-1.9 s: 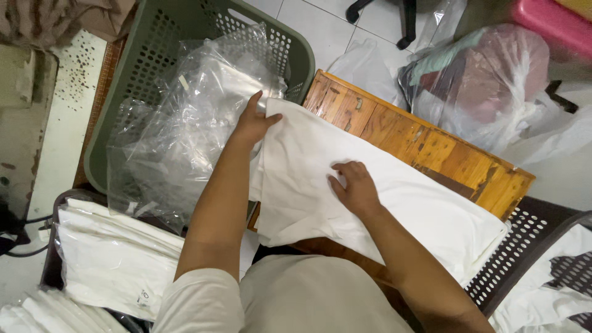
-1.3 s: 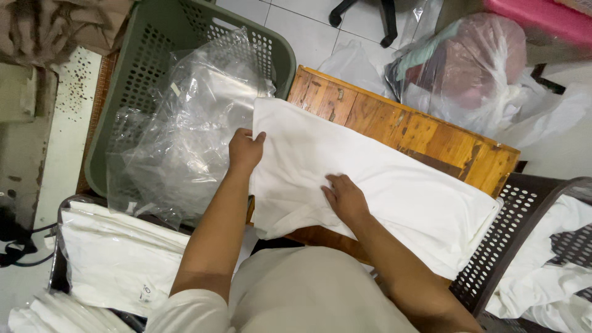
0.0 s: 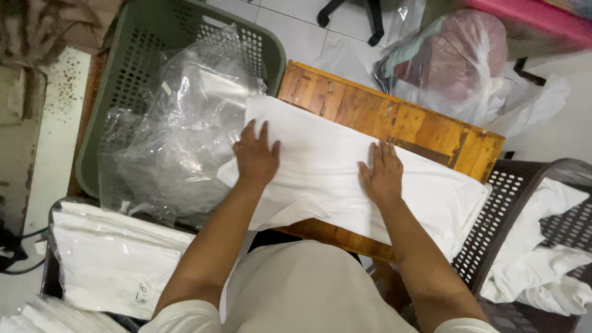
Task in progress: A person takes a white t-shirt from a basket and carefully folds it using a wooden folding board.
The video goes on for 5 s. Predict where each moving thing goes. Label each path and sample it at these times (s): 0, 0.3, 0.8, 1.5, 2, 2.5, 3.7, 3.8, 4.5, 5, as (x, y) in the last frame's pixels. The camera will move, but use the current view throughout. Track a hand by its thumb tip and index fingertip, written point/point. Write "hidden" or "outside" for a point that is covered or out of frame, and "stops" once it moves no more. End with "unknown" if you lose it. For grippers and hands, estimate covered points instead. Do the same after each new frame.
white t-shirt: (356, 178) (357, 182) (373, 181) (365, 177) (373, 176) (389, 176) (372, 164) (373, 164) (385, 167) (383, 168)
left hand: (278, 141)/(265, 127) (342, 158)/(341, 134) (302, 140)/(295, 119) (358, 201)/(351, 160) (329, 191)/(323, 150) (339, 187)/(346, 165) (356, 159)/(355, 135) (359, 163)/(357, 138) (356, 189)/(362, 179) (346, 184)/(349, 181)
right hand: (360, 162)/(371, 144) (386, 172)/(398, 155) (430, 221)/(442, 207) (467, 215)/(472, 220) (458, 207)/(460, 205) (500, 210)/(503, 203) (485, 146)/(485, 141) (488, 146)/(486, 143) (481, 188)/(499, 177) (471, 218)/(471, 220)

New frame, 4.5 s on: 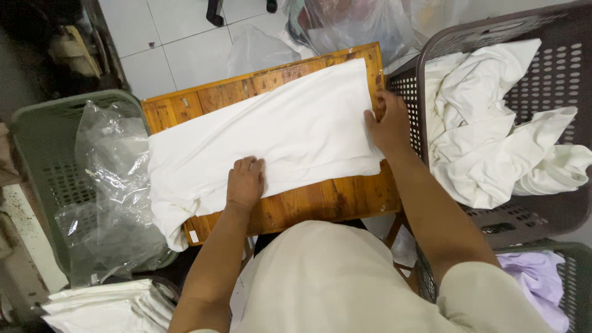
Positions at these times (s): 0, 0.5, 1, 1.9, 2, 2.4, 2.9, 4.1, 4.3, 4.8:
white t-shirt: (264, 143) (268, 144) (267, 148) (265, 145) (264, 147) (259, 154) (257, 152) (255, 168) (251, 173) (215, 183)
left hand: (261, 174)/(262, 161) (255, 173)/(256, 168) (253, 183)/(252, 180) (253, 189)/(253, 185) (249, 193)/(247, 191) (202, 211)/(192, 196) (195, 208)/(185, 184) (195, 235)/(193, 228) (194, 233)/(190, 224) (160, 231)/(161, 216)
right hand: (365, 113)/(379, 92) (375, 147)/(382, 147) (374, 154)/(378, 156) (385, 148)/(394, 141) (381, 146)/(390, 137) (350, 166)/(359, 153) (349, 179)/(342, 154) (261, 209)/(253, 192) (233, 224)/(223, 198) (181, 229)/(179, 206)

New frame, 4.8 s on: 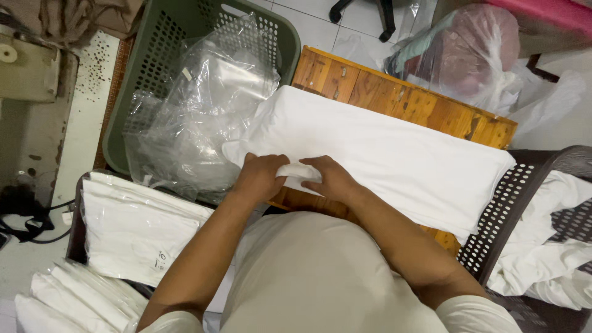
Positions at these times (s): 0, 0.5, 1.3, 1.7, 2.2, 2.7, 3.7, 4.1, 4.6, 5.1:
white t-shirt: (368, 160) (357, 152) (352, 147) (364, 149) (357, 152) (364, 157) (382, 160) (379, 156) (385, 157) (378, 158)
left hand: (281, 174)/(286, 161) (271, 176)/(264, 167) (247, 91)/(236, 74) (262, 130)/(256, 127) (252, 114)/(252, 109) (229, 122)/(227, 119) (218, 100)/(217, 101) (226, 98)/(224, 98) (226, 90)/(226, 93) (223, 86)/(222, 89)
right hand: (303, 183)/(303, 161) (314, 146)/(309, 138) (314, 115)/(321, 113) (324, 155)/(335, 162) (323, 155)/(327, 146) (380, 197)/(381, 189) (504, 184)/(501, 175) (498, 160)/(496, 152) (499, 190)/(516, 187) (498, 175)/(516, 177)

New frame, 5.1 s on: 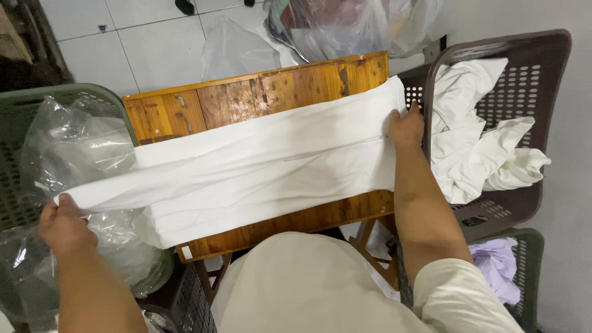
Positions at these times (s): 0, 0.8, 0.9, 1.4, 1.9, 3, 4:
white t-shirt: (268, 166) (270, 162) (272, 161) (284, 159) (306, 156) (311, 157) (309, 167)
left hand: (63, 194)/(66, 196) (219, 156)/(213, 143) (264, 149)/(260, 134) (339, 125)/(331, 116) (376, 134)/(369, 126) (360, 141)/(354, 143) (357, 167)/(352, 165)
right hand: (398, 111)/(417, 103) (390, 111)/(397, 112) (392, 114)/(398, 115) (399, 115)/(395, 117) (395, 130)/(407, 113) (417, 134)/(419, 127) (418, 134)/(417, 134)

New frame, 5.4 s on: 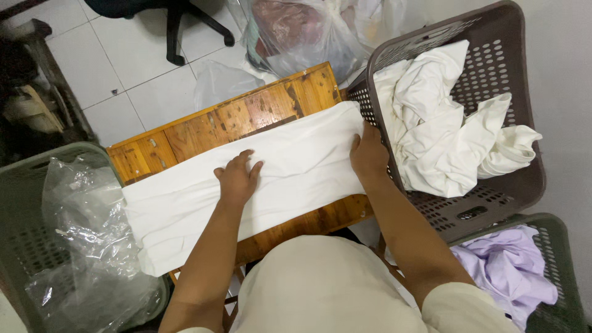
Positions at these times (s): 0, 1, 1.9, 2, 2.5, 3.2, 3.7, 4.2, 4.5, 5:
white t-shirt: (252, 183) (254, 186) (245, 194) (246, 194) (240, 195) (237, 197) (244, 194) (251, 186) stops
left hand: (260, 162)/(252, 154) (222, 210)/(220, 202) (170, 217)/(163, 208) (164, 222)/(157, 212) (160, 253)/(162, 233) (132, 222)/(132, 210) (183, 219)/(178, 210) (185, 231)/(174, 213) (190, 229)/(180, 215) (177, 228)/(175, 222)
right hand: (358, 136)/(366, 127) (371, 147)/(372, 152) (276, 176)/(275, 155) (274, 178)/(275, 155) (270, 185)/(273, 171) (291, 167)/(289, 154) (333, 144)/(333, 139) (347, 127)/(351, 118) (362, 119)/(361, 109) (340, 169)/(334, 157)

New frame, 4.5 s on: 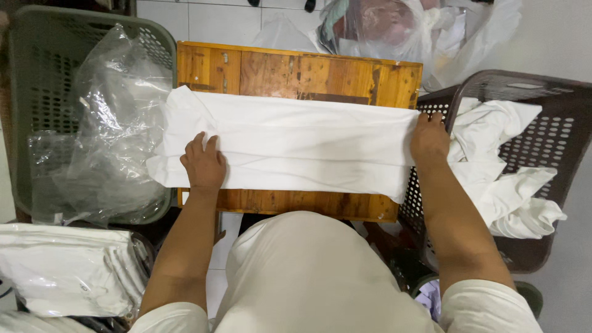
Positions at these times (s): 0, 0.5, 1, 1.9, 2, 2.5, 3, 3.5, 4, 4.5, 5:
white t-shirt: (291, 143) (291, 144) (287, 142) (293, 138) (295, 139) (276, 140) (260, 136) (239, 137) (252, 143) (251, 145) (268, 143)
left hand: (218, 156)/(215, 138) (201, 150)/(202, 144) (173, 150)/(173, 151) (181, 161)/(182, 149) (183, 161)/(186, 151) (161, 147)/(158, 140) (152, 125)/(155, 128) (135, 129)/(145, 133) (150, 148)/(153, 149) (135, 145)/(141, 145) (145, 158)/(147, 157)
right hand: (422, 130)/(425, 120) (380, 165)/(381, 151) (393, 156)/(396, 156) (403, 166)/(409, 166) (403, 167)/(409, 169) (337, 146)/(338, 139) (205, 117)/(213, 106) (208, 107)/(210, 112) (204, 113)/(211, 111) (212, 126)/(216, 132) (209, 138)/(218, 128)

